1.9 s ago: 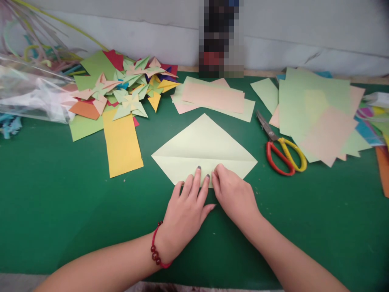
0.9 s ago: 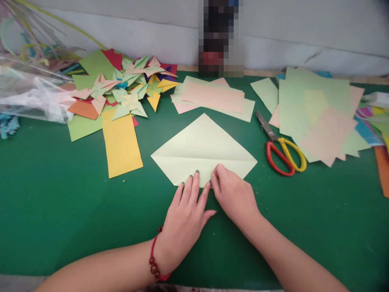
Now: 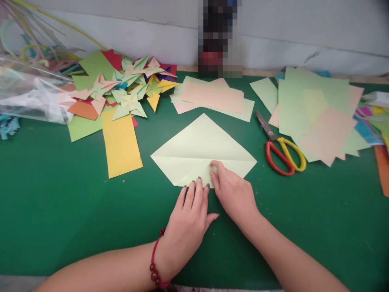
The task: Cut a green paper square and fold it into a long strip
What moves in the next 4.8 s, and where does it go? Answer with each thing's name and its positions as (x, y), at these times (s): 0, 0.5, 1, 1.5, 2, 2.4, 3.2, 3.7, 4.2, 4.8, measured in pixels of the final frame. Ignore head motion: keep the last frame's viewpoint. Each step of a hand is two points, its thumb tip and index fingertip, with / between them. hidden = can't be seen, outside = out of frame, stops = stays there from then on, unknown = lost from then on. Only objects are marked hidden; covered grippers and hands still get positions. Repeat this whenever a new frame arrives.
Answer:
left hand: (215, 213)/(207, 189) (215, 213)/(207, 188) (219, 218)/(209, 187) (221, 220)/(211, 186) unknown
right hand: (213, 172)/(211, 166) (215, 177)/(206, 161) stops

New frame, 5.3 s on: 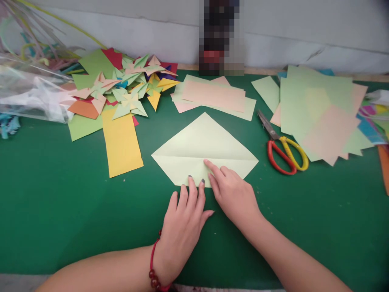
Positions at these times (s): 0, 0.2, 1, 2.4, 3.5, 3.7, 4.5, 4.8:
light green paper square: (205, 154) (205, 154) (205, 154) (206, 157) (216, 148) (212, 150) (205, 159) (212, 186)
left hand: (209, 209)/(203, 184) (209, 209)/(203, 184) (199, 181)/(201, 175) (192, 181)/(202, 170) (189, 159)/(187, 149) (184, 156)/(183, 148) (173, 154)/(178, 148) (183, 159)/(185, 163)
right hand: (211, 176)/(206, 161) (211, 176)/(206, 161) (217, 183)/(207, 164) (246, 155)/(245, 142) (240, 154)/(238, 138) (240, 155)/(236, 140) (259, 143)/(253, 142) (253, 147)/(246, 149)

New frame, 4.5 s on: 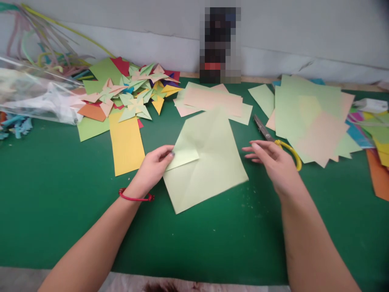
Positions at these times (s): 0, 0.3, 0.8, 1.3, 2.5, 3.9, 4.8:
light green paper square: (205, 159) (211, 184) (206, 204) (208, 203) (206, 209) hidden hidden
left hand: (176, 153)/(181, 149) (185, 159)/(186, 162) (193, 170)/(195, 172) (194, 174)/(195, 173) (195, 170)/(186, 179) unknown
right hand: (254, 145)/(249, 144) (249, 148)/(243, 151) (232, 163)/(230, 156) (225, 167)/(227, 170) (221, 171)/(222, 175) (230, 158)/(229, 146) (230, 163)/(228, 156)

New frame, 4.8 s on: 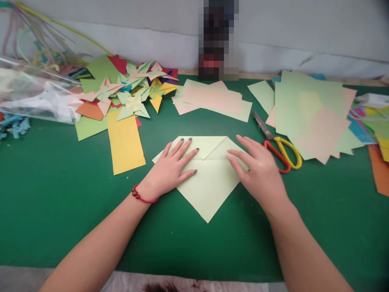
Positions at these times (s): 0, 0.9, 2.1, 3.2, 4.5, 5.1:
light green paper square: hidden (204, 166) (204, 167) (201, 172) stops
right hand: (229, 160)/(227, 154) (234, 161)/(236, 146) (210, 173)/(206, 153) (204, 186)/(195, 164) (210, 169)/(208, 149) (211, 170)/(208, 150)

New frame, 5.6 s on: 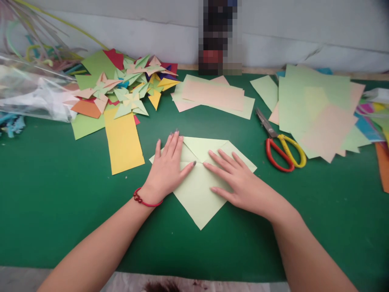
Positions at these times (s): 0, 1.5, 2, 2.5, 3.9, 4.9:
left hand: (193, 163)/(185, 137) (195, 166)/(194, 144) unknown
right hand: (215, 187)/(205, 164) (228, 192)/(200, 185) (236, 198)/(201, 187) (236, 194)/(203, 182) (217, 198)/(209, 196) (212, 178)/(223, 188)

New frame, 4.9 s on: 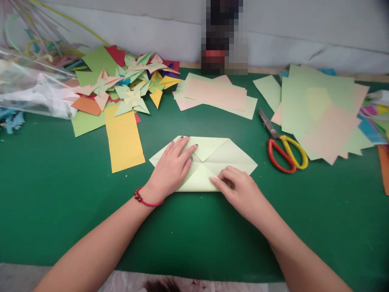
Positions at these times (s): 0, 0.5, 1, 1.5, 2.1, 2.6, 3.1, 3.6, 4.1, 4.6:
left hand: (190, 159)/(197, 147) (195, 164)/(200, 151) (190, 159)/(198, 149) (189, 158)/(196, 151) (196, 161)/(205, 151) (198, 160)/(202, 144) unknown
right hand: (213, 178)/(223, 188) (214, 175)/(223, 187) (213, 175)/(223, 187) (209, 180)/(215, 188) (208, 181)/(214, 189) (209, 181)/(215, 190) (208, 182)/(214, 191) (208, 182)/(214, 191) (209, 182)/(214, 190) (213, 178)/(222, 189)

